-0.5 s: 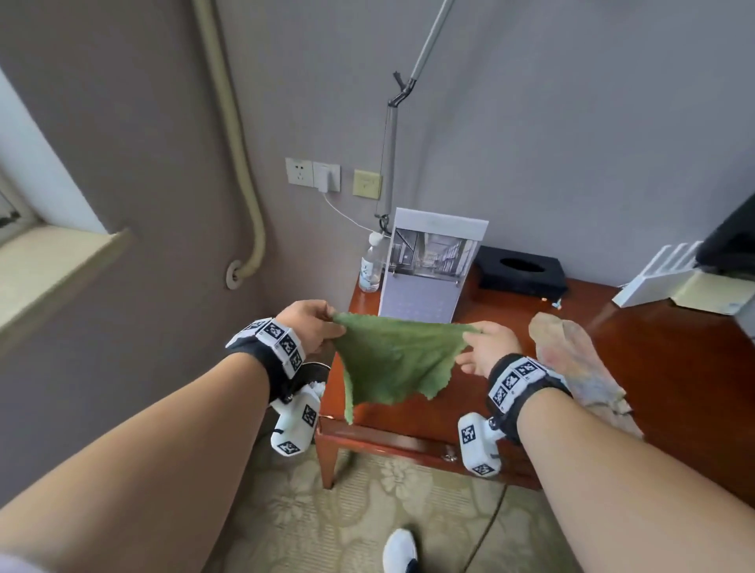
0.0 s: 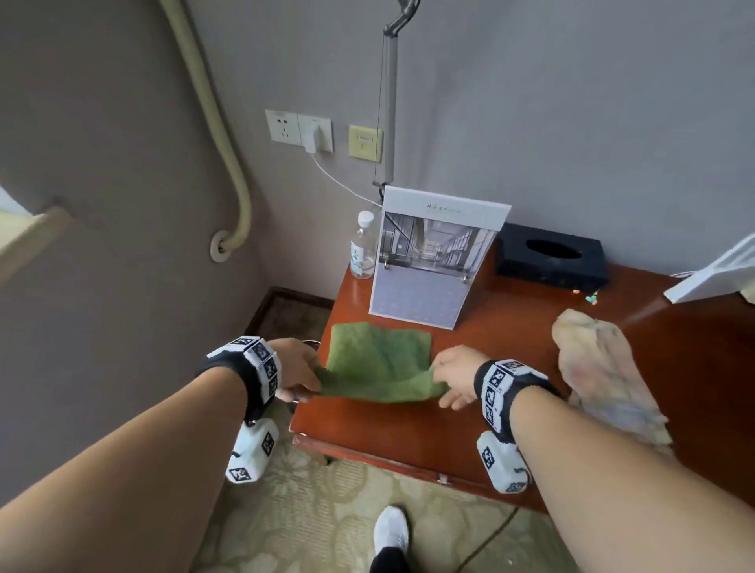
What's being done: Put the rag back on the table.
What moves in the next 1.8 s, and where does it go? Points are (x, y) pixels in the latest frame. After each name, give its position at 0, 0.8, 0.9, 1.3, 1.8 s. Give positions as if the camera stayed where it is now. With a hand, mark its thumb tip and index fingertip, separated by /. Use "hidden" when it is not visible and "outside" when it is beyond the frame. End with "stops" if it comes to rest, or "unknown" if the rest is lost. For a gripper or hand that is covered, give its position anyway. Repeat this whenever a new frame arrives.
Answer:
green rag: (377, 364) (373, 394) (373, 393) (352, 395) (334, 405)
left hand: (313, 386)/(318, 382) (312, 363)/(309, 361) (308, 366)/(307, 365) (323, 383)/(325, 382) (288, 375)/(291, 386)
right hand: (440, 377)/(430, 375) (425, 374)/(435, 353) (424, 375)/(432, 354) (376, 363)/(379, 346) (334, 393)/(338, 379)

